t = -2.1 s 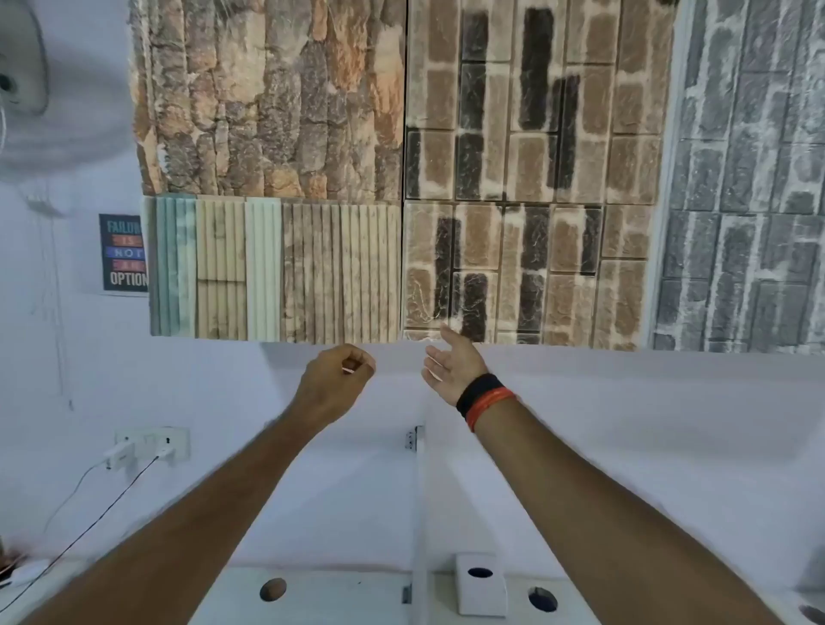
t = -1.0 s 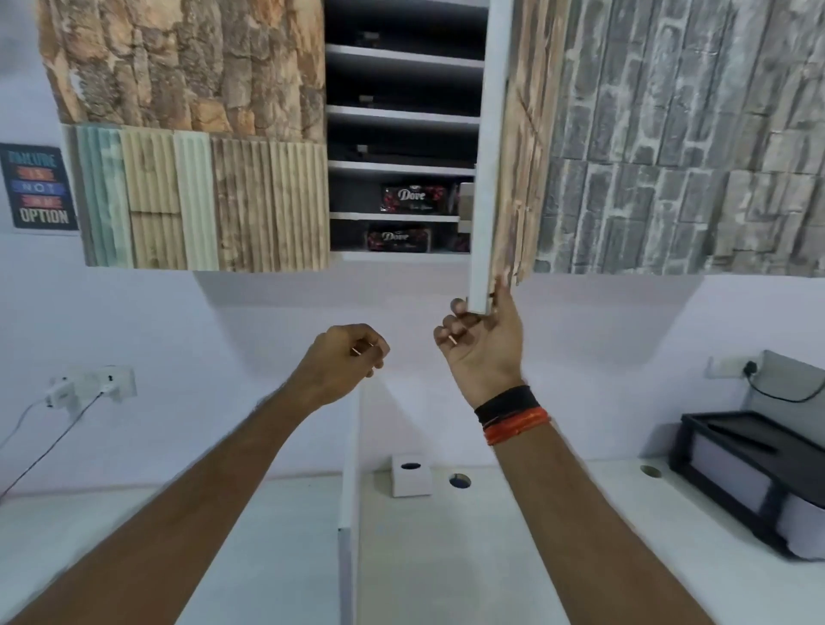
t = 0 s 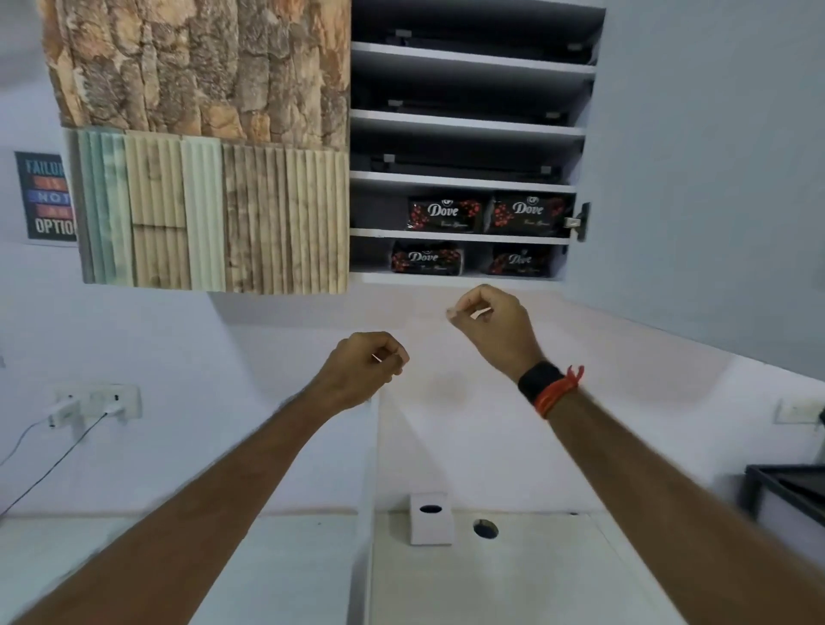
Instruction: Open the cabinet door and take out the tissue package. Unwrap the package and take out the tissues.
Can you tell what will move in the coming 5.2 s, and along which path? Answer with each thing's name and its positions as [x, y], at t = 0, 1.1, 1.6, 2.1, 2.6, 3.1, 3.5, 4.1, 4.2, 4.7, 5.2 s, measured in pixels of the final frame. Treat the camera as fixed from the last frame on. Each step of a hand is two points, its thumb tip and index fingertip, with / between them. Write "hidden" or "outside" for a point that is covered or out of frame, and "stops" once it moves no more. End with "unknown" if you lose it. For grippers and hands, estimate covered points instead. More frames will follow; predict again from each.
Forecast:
black and clear Dove tissue package: [427, 259] [442, 272] [441, 326] [441, 380] [467, 476] [469, 514] [470, 551] outside outside outside outside
stack of white tissues: hidden hidden hidden hidden hidden [482, 496] [492, 536] [538, 577] [537, 586] outside outside
left hand: [396, 356]/[404, 364] [427, 350]/[429, 349] [434, 336]/[430, 333] [422, 380]/[421, 379] [460, 490]/[442, 480] [461, 524]/[452, 514] [456, 556]/[448, 548] outside outside outside outside
right hand: [452, 312]/[459, 316] [467, 281]/[464, 275] [452, 322]/[473, 296] [462, 382]/[459, 378] [538, 423]/[519, 428] [496, 503]/[488, 490] [489, 534]/[485, 534] [549, 580]/[539, 576] [546, 592]/[534, 587] outside [454, 604]/[464, 586]

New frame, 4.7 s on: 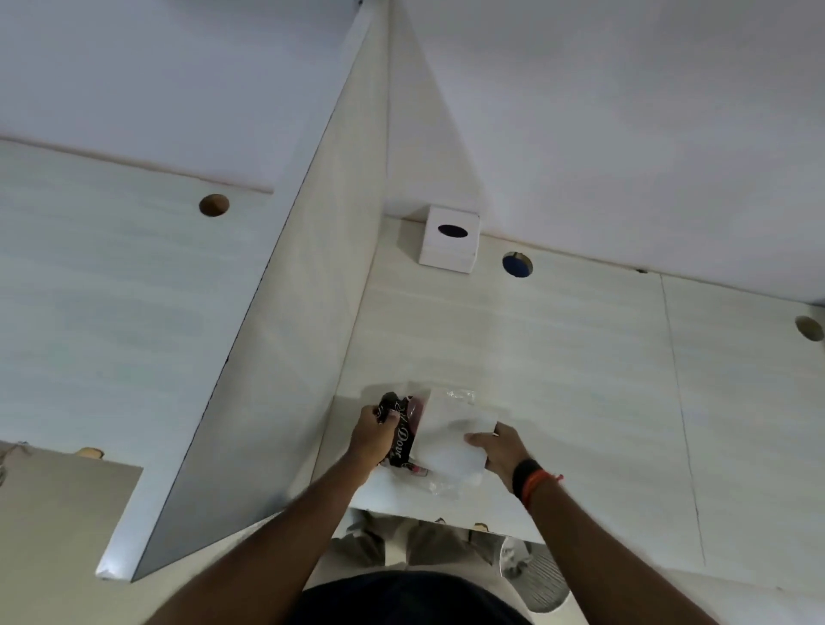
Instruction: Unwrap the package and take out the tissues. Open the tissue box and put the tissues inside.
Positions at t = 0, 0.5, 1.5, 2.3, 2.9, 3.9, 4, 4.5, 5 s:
white tissue box with oval slot: [450, 238] [450, 238] [436, 263] [439, 306] [455, 307] [480, 331] [480, 331] [486, 330] [486, 330]
grey square tissue box lid: hidden hidden hidden [411, 313] [401, 321] [409, 325] [409, 329] [402, 326] [402, 326]
left hand: [396, 414]/[386, 416] [387, 378]/[386, 368] [396, 326]/[398, 325] [420, 303]/[426, 308] [395, 308]/[417, 312] [398, 331]/[395, 330] [395, 336]/[381, 330] [430, 418]/[418, 412] [449, 430]/[428, 418]
right hand: [465, 440]/[465, 430] [442, 348]/[462, 329] [433, 270]/[452, 270] [448, 326]/[457, 307] [468, 322]/[462, 301] [495, 352]/[493, 346] [496, 354]/[495, 350] [469, 429]/[481, 448] [469, 437]/[481, 448]

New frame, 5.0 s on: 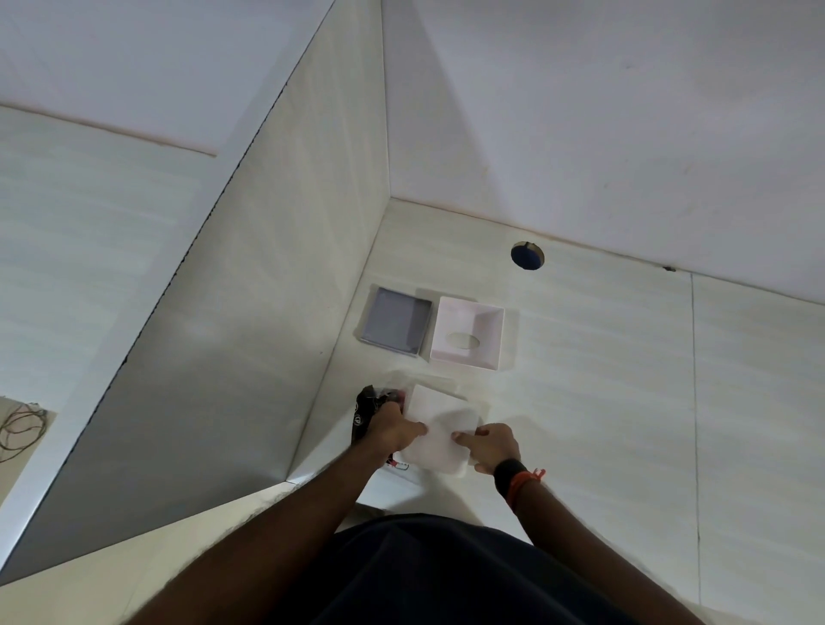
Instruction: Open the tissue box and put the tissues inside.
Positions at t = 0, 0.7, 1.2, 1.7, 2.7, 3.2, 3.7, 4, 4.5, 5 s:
stack of white tissues: [438, 429] [466, 381] [474, 322] [475, 326] [470, 331] [471, 331] [472, 332] [468, 326] [468, 326] hidden
grey square tissue box lid: [396, 321] [396, 321] [396, 321] [396, 321] [396, 321] [396, 321] [396, 321] [396, 321] [398, 309] [425, 310]
left hand: [430, 428]/[412, 412] [455, 374]/[445, 359] [443, 312]/[445, 311] [447, 323]/[439, 311] [440, 344]/[453, 305] [434, 356]/[448, 310] [445, 342]/[454, 312] [414, 330]/[415, 321] [389, 338]/[390, 334] [383, 297]/[386, 293]
right hand: [452, 436]/[464, 448] [485, 378]/[480, 381] [499, 329]/[499, 328] [498, 335]/[503, 337] [482, 351]/[488, 313] [490, 363]/[492, 315] [483, 360]/[488, 321] [486, 345]/[488, 332] [470, 348]/[465, 347] [467, 323]/[461, 321]

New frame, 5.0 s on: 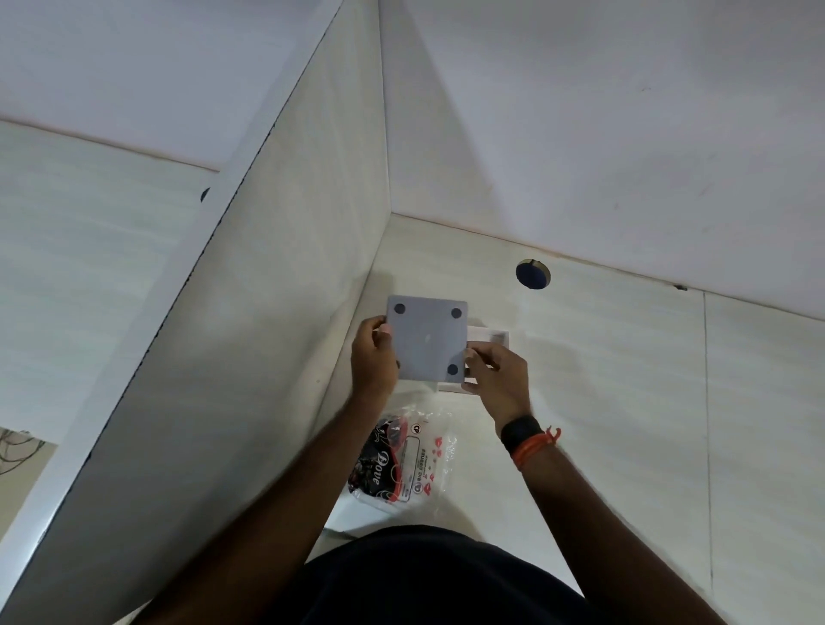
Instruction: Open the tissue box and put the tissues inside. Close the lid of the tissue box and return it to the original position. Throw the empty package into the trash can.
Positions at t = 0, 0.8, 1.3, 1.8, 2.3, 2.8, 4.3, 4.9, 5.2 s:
black and clear Dove tissue package: [400, 460] [400, 460] [400, 460] [400, 460] [400, 460] [400, 460] [397, 472] [387, 439] [352, 511]
white tissue box with oval slot: [482, 350] hidden hidden [475, 363] [457, 353] [449, 351] [451, 242] stops
grey square tissue box lid: [427, 339] [478, 358] [476, 358] [476, 357] hidden hidden hidden hidden hidden
left hand: [382, 327]/[386, 321] [445, 350]/[443, 352] [444, 351]/[438, 346] [439, 356]/[438, 368] [434, 339]/[433, 352] [429, 349]/[419, 339] [406, 438]/[377, 412] [361, 439]/[350, 399] [341, 490]/[358, 447]
right hand: [470, 353]/[464, 351] [507, 370]/[506, 370] [511, 366]/[508, 367] [504, 366]/[495, 368] [492, 340]/[496, 351] [470, 361]/[474, 371] [459, 406]/[464, 403] [446, 442]/[479, 424] [405, 509]/[443, 468]

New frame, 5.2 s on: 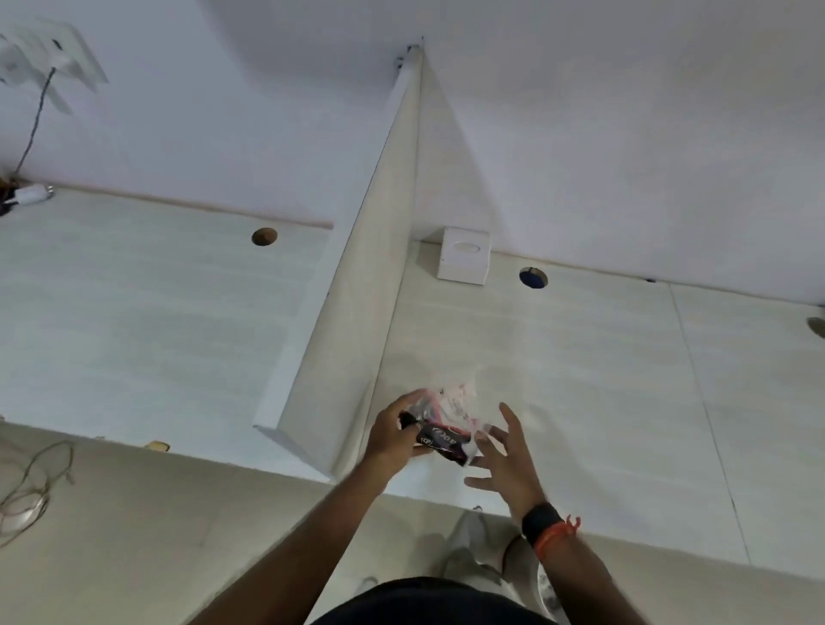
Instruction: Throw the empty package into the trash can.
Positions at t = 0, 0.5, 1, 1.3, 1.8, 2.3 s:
black and clear Dove tissue package: [441, 421] [467, 530] outside outside outside [563, 578]
left hand: [419, 427]/[428, 392] [457, 521]/[466, 532] outside/[536, 612] outside [555, 608]/[544, 599] outside
right hand: [476, 432]/[498, 405] [440, 553]/[501, 480] outside/[533, 623] outside outside [557, 579]/[559, 577]

